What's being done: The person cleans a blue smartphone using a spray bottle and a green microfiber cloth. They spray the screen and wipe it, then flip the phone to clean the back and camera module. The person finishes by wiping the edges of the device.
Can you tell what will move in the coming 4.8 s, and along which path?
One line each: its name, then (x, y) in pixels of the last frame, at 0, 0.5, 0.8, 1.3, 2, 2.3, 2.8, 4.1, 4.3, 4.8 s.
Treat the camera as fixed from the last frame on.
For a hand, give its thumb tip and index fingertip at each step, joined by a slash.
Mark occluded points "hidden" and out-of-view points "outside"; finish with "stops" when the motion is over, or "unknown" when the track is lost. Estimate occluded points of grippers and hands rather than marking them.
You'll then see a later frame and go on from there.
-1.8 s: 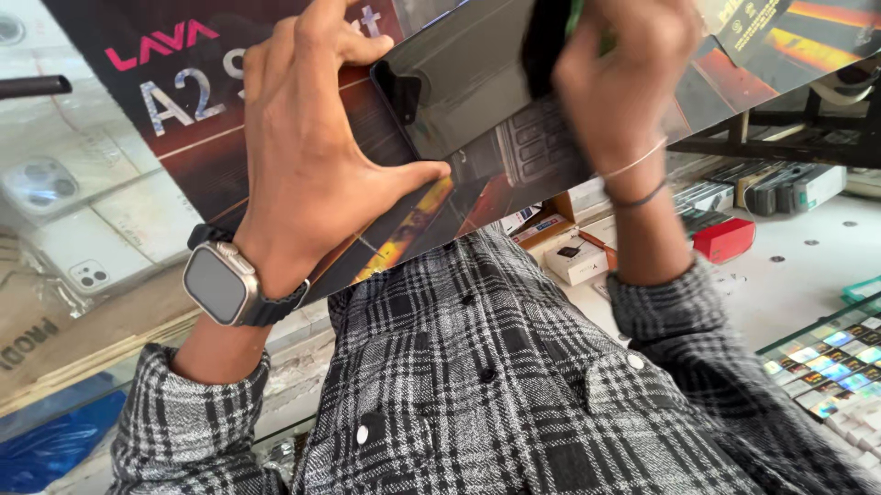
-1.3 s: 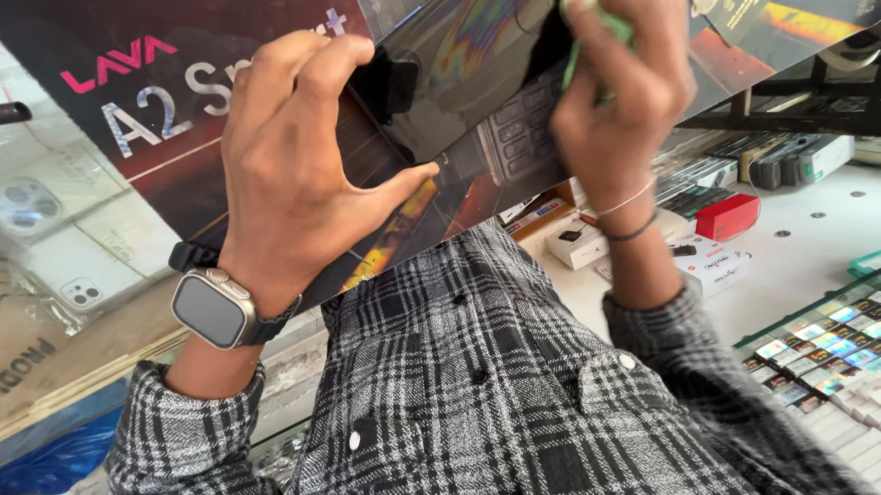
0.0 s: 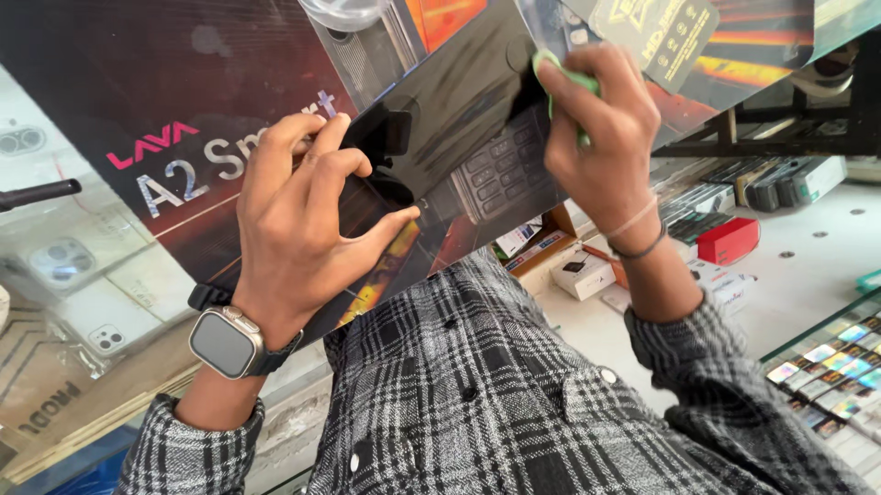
blue smartphone: (443, 104) (435, 110) (440, 119) (440, 145) (438, 151) (446, 157) (446, 144) (455, 121) (435, 110) (452, 138)
green microfiber cloth: (567, 85) (475, 102) (437, 177) (381, 155) (384, 149) (388, 177) (579, 64) (568, 113) (555, 119) (543, 151)
left hand: (399, 210)/(356, 165) (404, 221)/(350, 166) (392, 222)/(346, 175) (376, 235)/(336, 150) (384, 238)/(296, 114) (384, 246)/(316, 126) (397, 232)/(300, 107) (396, 209)/(333, 109) (387, 185)/(289, 116) (368, 206)/(376, 161)
right hand: (563, 92)/(539, 65) (469, 142)/(441, 116) (446, 220)/(404, 200) (405, 202)/(353, 191) (400, 195)/(348, 182) (409, 217)/(361, 197) (550, 99)/(522, 58) (573, 100)/(570, 77) (551, 107)/(569, 56) (545, 116)/(544, 87)

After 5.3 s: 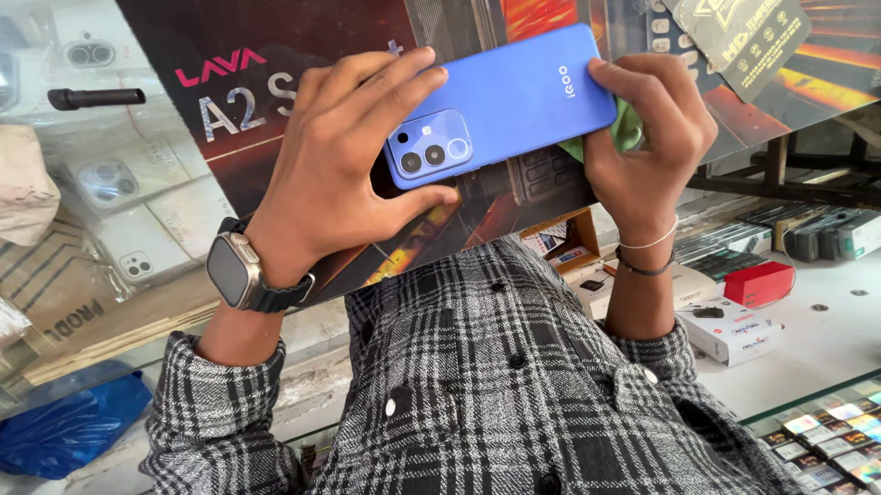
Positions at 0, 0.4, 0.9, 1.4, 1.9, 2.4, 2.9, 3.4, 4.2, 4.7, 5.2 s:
blue smartphone: (498, 107) (479, 113) (479, 129) (482, 118) (500, 117) stops
green microfiber cloth: (615, 131) (659, 102) (707, 94) stops
clear spray bottle: hidden hidden outside outside (577, 216) (581, 214) (610, 215) (575, 216) (600, 228) (551, 121) (497, 1)
left hand: (447, 209)/(438, 75) (424, 206)/(421, 67) (428, 206)/(410, 57) (428, 211)/(394, 43) (431, 224)/(416, 57) (351, 152)/(172, 34) (322, 135)/(134, 34) (299, 120)/(125, 42) (286, 114)/(176, 58) (304, 83)/(288, 44) (363, 99)/(328, 48)
right hand: (603, 108)/(600, 76) (662, 89)/(649, 55) outside outside (529, 212)/(545, 103) (531, 204)/(552, 111) (564, 191)/(613, 102) (519, 212)/(535, 122) (536, 197)/(561, 95) unknown

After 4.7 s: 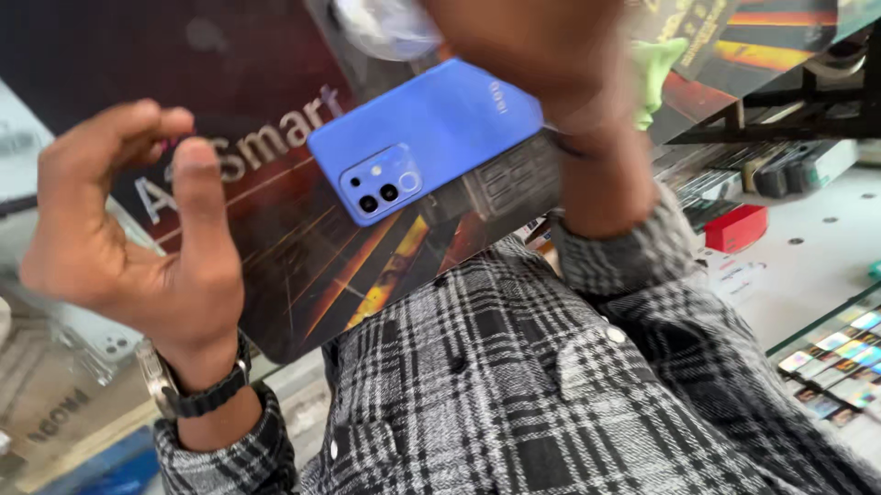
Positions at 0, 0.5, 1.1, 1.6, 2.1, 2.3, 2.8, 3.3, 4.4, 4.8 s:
blue smartphone: (427, 138) (427, 138) (418, 126) (418, 130) (429, 126) (430, 123) (445, 118) (436, 119) stops
green microfiber cloth: (655, 71) (655, 71) (496, 165) (507, 112) (481, 152) (524, 114) (504, 127) (532, 103) (532, 98) (516, 120)
clear spray bottle: (468, 136) (386, 30) stops
left hand: (189, 163)/(161, 129) (262, 160)/(207, 122) (366, 239)/(307, 111) (365, 232)/(314, 136) (374, 222)/(327, 141) (377, 218)/(334, 141) (392, 208)/(357, 105) (388, 209)/(351, 108) (387, 212)/(348, 112) (384, 214)/(340, 116)

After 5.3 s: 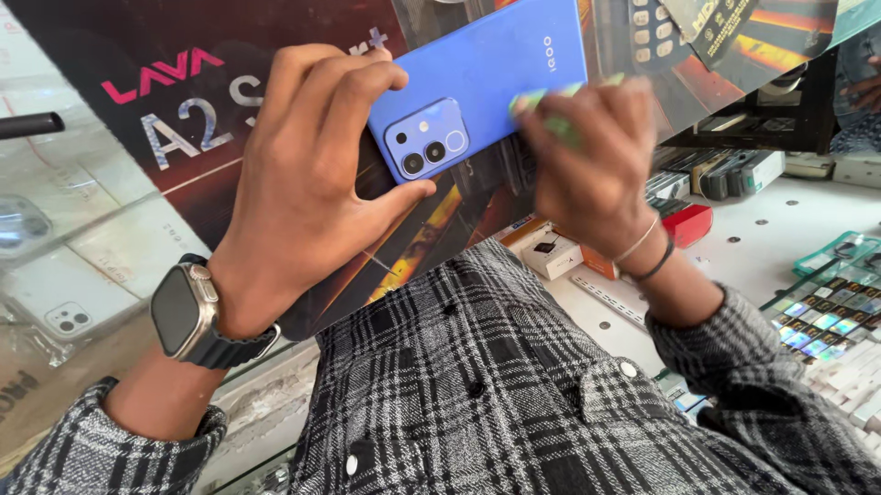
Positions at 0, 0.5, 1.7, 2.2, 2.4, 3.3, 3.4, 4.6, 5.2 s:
blue smartphone: (479, 88) (478, 90) (428, 100) (455, 91) (465, 100) (466, 107) (466, 109) (469, 99) (475, 95)
green microfiber cloth: (557, 110) (530, 128) (491, 129) (508, 110) (499, 31) (486, 74) (480, 86) (447, 86) (597, 9)
left hand: (419, 194)/(397, 79) (414, 193)/(389, 84) (394, 206)/(351, 95) (400, 204)/(362, 87) (410, 198)/(376, 82) (409, 216)/(356, 45) (410, 217)/(357, 51) (408, 203)/(329, 17) (419, 216)/(348, 20)
right hand: (554, 129)/(523, 102) (524, 152)/(493, 125) (483, 141)/(441, 123) (498, 131)/(456, 112) (501, 77)/(465, 44) (465, 141)/(411, 128) (456, 149)/(405, 141) (396, 166)/(358, 119) (579, 39)/outside

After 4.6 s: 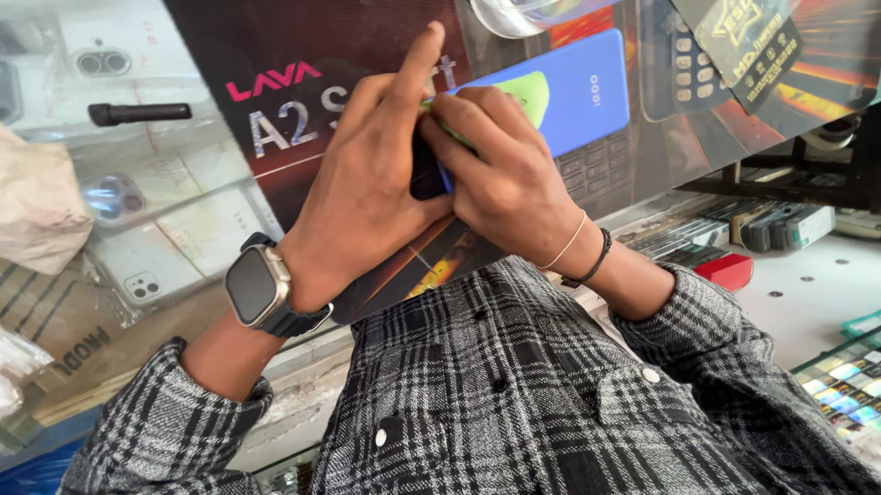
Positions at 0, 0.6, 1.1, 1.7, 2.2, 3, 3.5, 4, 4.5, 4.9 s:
blue smartphone: (527, 110) (532, 108) (530, 104) (519, 113) (506, 108) (506, 109) (512, 110) (506, 122) (499, 138) (499, 147)
green microfiber cloth: (507, 99) (641, 47) (624, 87) (578, 150) (550, 152) (531, 169) (530, 138) (528, 162) (499, 143) (509, 137)
left hand: (458, 198)/(429, 33) (466, 211)/(442, 37) (463, 205)/(449, 50) (457, 211)/(440, 68) (455, 207)/(435, 77) (453, 206)/(436, 81) (456, 208)/(437, 87) (455, 212)/(436, 95) (451, 222)/(430, 106) (455, 219)/(435, 110)
right hand: (452, 165)/(429, 120) (623, 71)/(615, 29) (609, 105)/(590, 70) (540, 177)/(513, 157) (529, 170)/(495, 148) (526, 179)/(509, 163) (509, 135)/(492, 116) (496, 143)/(473, 132) (480, 168)/(442, 157) (493, 161)/(458, 149)

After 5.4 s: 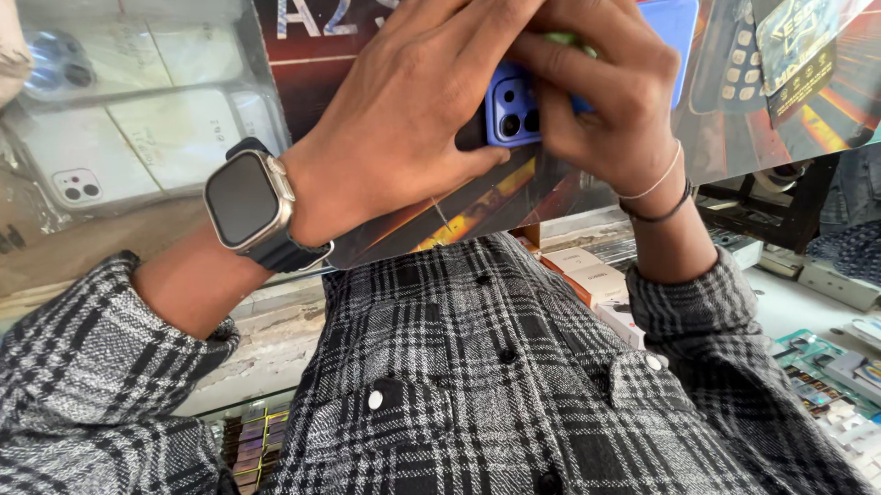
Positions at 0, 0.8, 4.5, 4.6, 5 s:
blue smartphone: (589, 62) (586, 65) hidden (587, 83) (594, 84)
green microfiber cloth: (567, 41) (566, 35) (600, 121) (595, 120) (594, 125)
right hand: (546, 86)/(514, 61) (552, 81)/(508, 60) (583, 136)/(573, 113) (586, 136)/(580, 111) (576, 141)/(567, 116)

